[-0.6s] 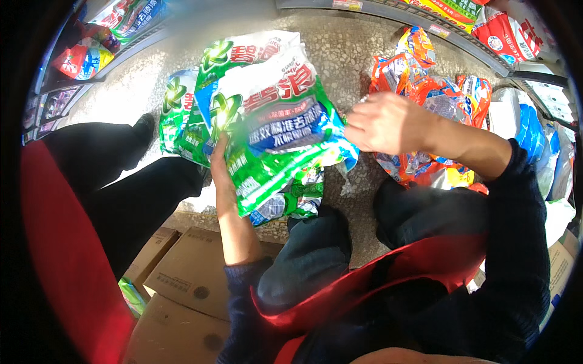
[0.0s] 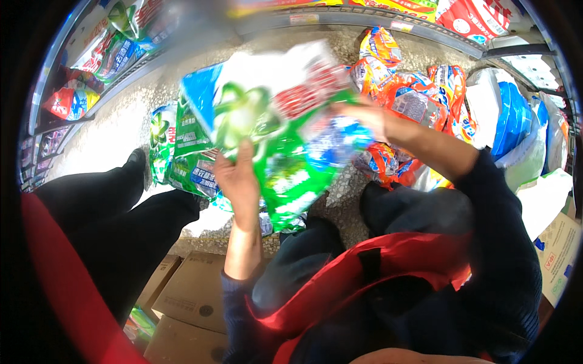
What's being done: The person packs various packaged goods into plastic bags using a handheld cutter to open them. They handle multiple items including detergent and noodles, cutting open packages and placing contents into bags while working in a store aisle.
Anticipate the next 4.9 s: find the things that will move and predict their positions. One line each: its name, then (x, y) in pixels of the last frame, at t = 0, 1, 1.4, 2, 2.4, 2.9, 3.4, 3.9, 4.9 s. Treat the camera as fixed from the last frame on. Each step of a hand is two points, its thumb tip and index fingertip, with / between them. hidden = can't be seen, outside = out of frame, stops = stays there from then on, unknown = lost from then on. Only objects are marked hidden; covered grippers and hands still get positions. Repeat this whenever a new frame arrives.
green and white Ariel detergent bag: (278, 127) (397, 98) (397, 98) hidden hidden hidden hidden hidden hidden
green and white Ariel detergent bag: hidden (242, 130) (293, 155) (400, 109) (401, 111) (396, 105) (384, 111) stops
green and white Ariel detergent bag: hidden (280, 155) (280, 155) (280, 155) (280, 155) (280, 155) (290, 152) (271, 153) (276, 127)
left hand: (250, 142)/(246, 130) (229, 133)/(228, 127) (303, 184)/(293, 162) (376, 119)/(370, 114) (381, 109)/(369, 95) (370, 116)/(360, 101) (277, 170)/(271, 146) (224, 147)/(224, 150) (276, 165)/(258, 162)
right hand: (342, 110)/(332, 110) (275, 102)/(282, 103) (320, 153)/(310, 140) (436, 138)/(437, 132) (425, 140)/(425, 130) (487, 125)/(490, 115) (333, 163)/(311, 127) (254, 73)/(234, 50) (240, 90)/(212, 64)

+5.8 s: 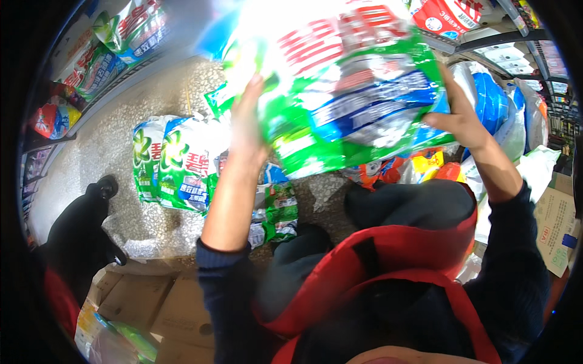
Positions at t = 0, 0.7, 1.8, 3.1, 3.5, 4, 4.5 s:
green and white Ariel detergent bag: (337, 86) (362, 97) (384, 83) hidden hidden hidden hidden
green and white Ariel detergent bag: (189, 164) (189, 164) (234, 153) (389, 98) (390, 143) (555, 279) hidden
left hand: (255, 86)/(276, 77) (360, 149)/(348, 130) (220, 192)/(200, 169) (380, 91)/(348, 88) (409, 141)/(355, 121) unknown
right hand: (423, 127)/(413, 71) (337, 89)/(326, 65) (275, 114)/(272, 102) (424, 90)/(412, 97) (428, 140)/(410, 147) unknown

